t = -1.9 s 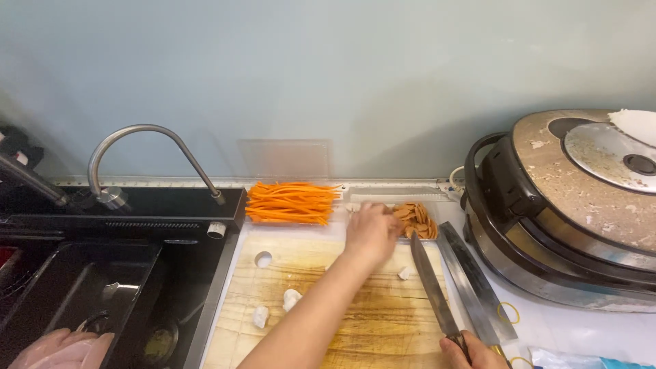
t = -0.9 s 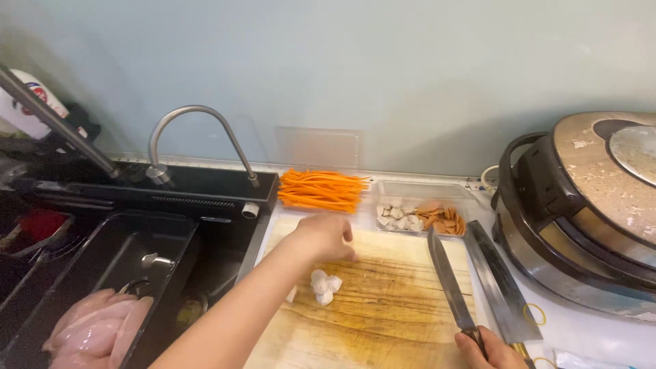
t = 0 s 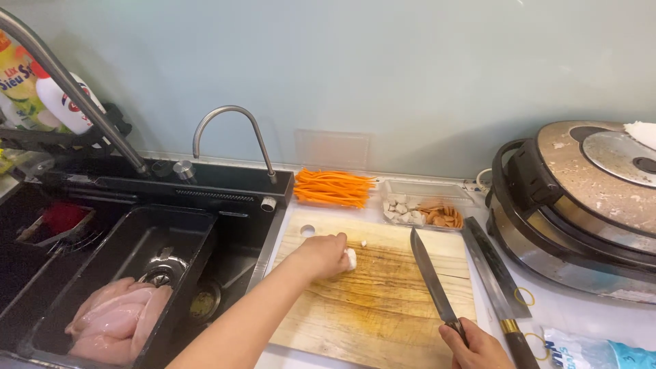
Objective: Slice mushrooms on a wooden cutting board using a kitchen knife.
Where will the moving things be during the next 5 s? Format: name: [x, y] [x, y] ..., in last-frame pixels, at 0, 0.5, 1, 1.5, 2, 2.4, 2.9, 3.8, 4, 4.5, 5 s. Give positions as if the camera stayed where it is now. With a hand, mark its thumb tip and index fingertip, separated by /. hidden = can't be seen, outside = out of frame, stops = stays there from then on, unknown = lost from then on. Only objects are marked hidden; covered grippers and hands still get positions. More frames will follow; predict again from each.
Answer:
kitchen knife with pointed blade and dark handle: [434, 287] [433, 282] [420, 287] [409, 289] [417, 300] [406, 296] [399, 288] [443, 282] [444, 283] [431, 291] [429, 293]
white mushroom: [351, 256] [368, 237] [398, 267] [393, 269] [389, 265] [386, 274] [384, 269] [428, 272] [423, 275] [413, 275] [411, 272]
left hand: [345, 257]/[337, 248] [372, 240]/[364, 228] [399, 273]/[391, 264] [394, 268]/[391, 266] [382, 267]/[378, 266] [384, 272]/[375, 271] [387, 272]/[377, 271] [430, 272]/[413, 272] [425, 272]/[409, 270] [421, 281]/[407, 277] [408, 271]/[397, 269]
right hand: [443, 328]/[450, 340] [439, 322]/[443, 333] [431, 331]/[441, 345] [420, 332]/[435, 336] [434, 345]/[449, 351] [421, 340]/[435, 345] [408, 320]/[422, 332] [450, 319]/[458, 340] [449, 321]/[460, 342] [445, 333]/[462, 346] [445, 330]/[459, 343]

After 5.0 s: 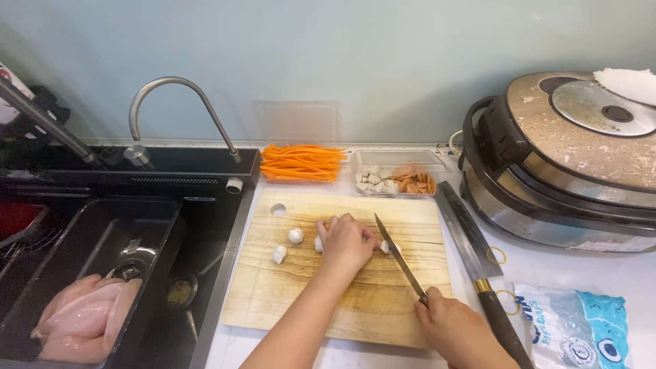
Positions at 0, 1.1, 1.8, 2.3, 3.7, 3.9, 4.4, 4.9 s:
kitchen knife with pointed blade and dark handle: [404, 265] [421, 248] [409, 248] [412, 255] [394, 272] [395, 264] [383, 262] [378, 262]
white mushroom: [384, 247] [372, 186] hidden hidden hidden hidden hidden hidden
white mushroom: [329, 249] [329, 249] [329, 249] [329, 249] [369, 237] [365, 235] [361, 242] [362, 244]
left hand: [381, 246]/[371, 245] [379, 193]/[381, 189] [323, 257]/[332, 247] [322, 230]/[339, 199] [365, 237]/[362, 233] [359, 228]/[355, 237] [358, 235]/[356, 242] [360, 241]/[353, 249]
right hand: [420, 301]/[435, 311] [429, 288]/[437, 297] [419, 287]/[426, 293] [423, 298]/[429, 308] [410, 307]/[422, 313] [407, 299]/[419, 313] [395, 297]/[408, 309] [390, 300]/[406, 305]

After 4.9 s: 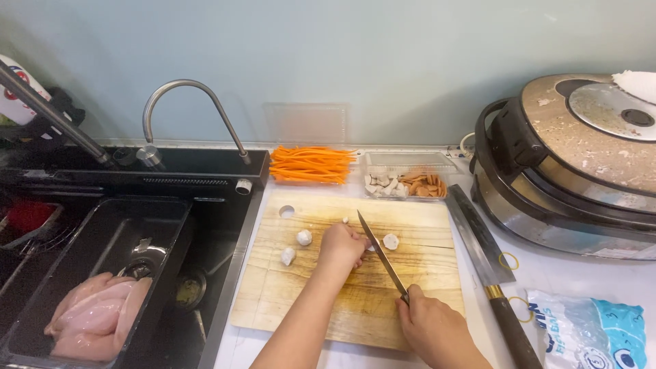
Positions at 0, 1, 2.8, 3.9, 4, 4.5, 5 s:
kitchen knife with pointed blade and dark handle: [386, 263] [407, 259] [428, 256] [411, 250] [409, 250] [386, 261] [388, 266]
white mushroom: [371, 245] [390, 240] [384, 165] hidden hidden hidden hidden
white mushroom: [326, 244] [326, 244] hidden [365, 239] stops
left hand: [369, 241]/[362, 250] [391, 240]/[380, 240] [384, 178]/[390, 168] [376, 249]/[362, 230] [374, 246]/[365, 238] [368, 242]/[364, 240] [364, 243]/[359, 240]
right hand: [399, 301]/[415, 307] [419, 297]/[435, 303] [437, 294]/[443, 297] [418, 291]/[425, 307] [417, 292]/[422, 305] [400, 302]/[416, 305] [403, 300]/[418, 305]

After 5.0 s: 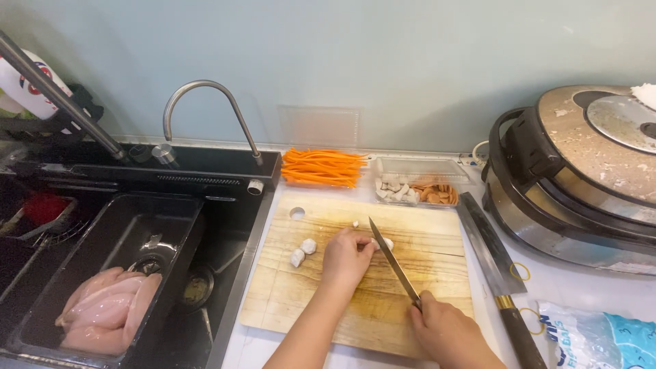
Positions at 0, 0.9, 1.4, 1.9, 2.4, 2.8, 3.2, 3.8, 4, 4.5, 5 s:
kitchen knife with pointed blade and dark handle: [398, 270] [384, 260] [409, 260] [403, 256] [435, 246] [439, 255] [437, 257] [435, 251] [435, 251] [420, 249] [406, 265]
white mushroom: [378, 244] [371, 246] [389, 242] [388, 239] [393, 237] [395, 230] [411, 169] hidden hidden hidden hidden
white mushroom: [309, 246] [309, 246] [309, 246] [309, 246] [309, 246] [309, 246] [309, 246] [309, 246] [309, 246] [341, 248] [376, 251]
left hand: [375, 245]/[370, 243] [373, 245]/[366, 247] [387, 235]/[377, 236] [391, 240]/[381, 240] [397, 235]/[389, 225] [397, 238]/[402, 233] [406, 176]/[408, 170] [403, 203]/[410, 200] [401, 181]/[399, 170] [328, 246]/[327, 240] [378, 251]/[373, 242]
right hand: [413, 304]/[427, 310] [391, 291]/[403, 309] [423, 296]/[437, 310] [412, 289]/[428, 295] [438, 283]/[452, 306] [447, 296]/[454, 305] [447, 297]/[452, 301] [443, 291]/[447, 294] [443, 293]/[449, 299] [427, 289]/[433, 296] [415, 307]/[424, 312]

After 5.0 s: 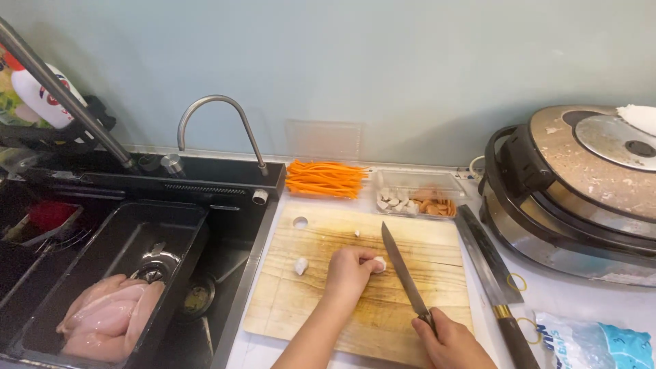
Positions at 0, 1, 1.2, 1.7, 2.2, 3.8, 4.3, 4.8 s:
kitchen knife with pointed blade and dark handle: [407, 279] [398, 291] [395, 285] [378, 279] [406, 277] [430, 268] [427, 263] [425, 259]
white mushroom: [378, 264] [370, 261] [369, 262] [368, 262] [387, 259] [390, 217] hidden hidden
white mushroom: [300, 266] [300, 266] [300, 266] [300, 266] [300, 266] [300, 266] [300, 266] [319, 262]
left hand: [381, 264]/[376, 256] [365, 260]/[362, 256] [367, 258]/[364, 256] [366, 266]/[363, 266] [385, 254]/[374, 253] [400, 223]/[399, 216] [403, 191]/[405, 178] [375, 187]/[381, 176]
right hand: [416, 321]/[425, 327] [412, 329]/[425, 336] [409, 325]/[419, 337] [391, 315]/[406, 331] [418, 314]/[430, 331] [437, 308]/[443, 319] unknown

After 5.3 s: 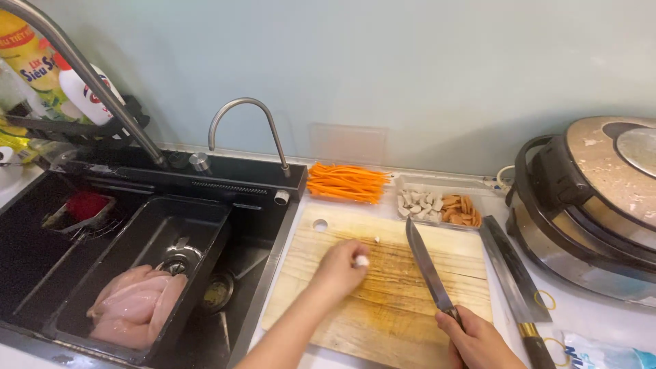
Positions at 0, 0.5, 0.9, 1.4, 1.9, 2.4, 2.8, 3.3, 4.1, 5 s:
kitchen knife with pointed blade and dark handle: [430, 273] [419, 283] [419, 284] [418, 284] [422, 292] [423, 284] [411, 288] [412, 292] [445, 286] [424, 288]
white mushroom: [361, 261] [399, 266] [403, 267] [402, 267] [400, 262] [394, 263] [396, 267] [393, 263] [413, 272] [408, 267]
left hand: [366, 270]/[365, 255] [398, 266]/[393, 259] [400, 264]/[397, 262] [402, 264]/[400, 264] [400, 262]/[394, 258] [391, 260]/[389, 261] [390, 262]/[388, 264] [389, 260]/[385, 260] [418, 273]/[404, 270] [406, 261]/[397, 260]
right hand: [438, 316]/[444, 332] [433, 327]/[442, 334] [433, 330]/[448, 332] [432, 329]/[446, 335] [439, 332]/[453, 340] [431, 323]/[444, 342] [423, 326]/[437, 342] [429, 328]/[442, 335] [451, 324]/[460, 347] [432, 321]/[444, 338]

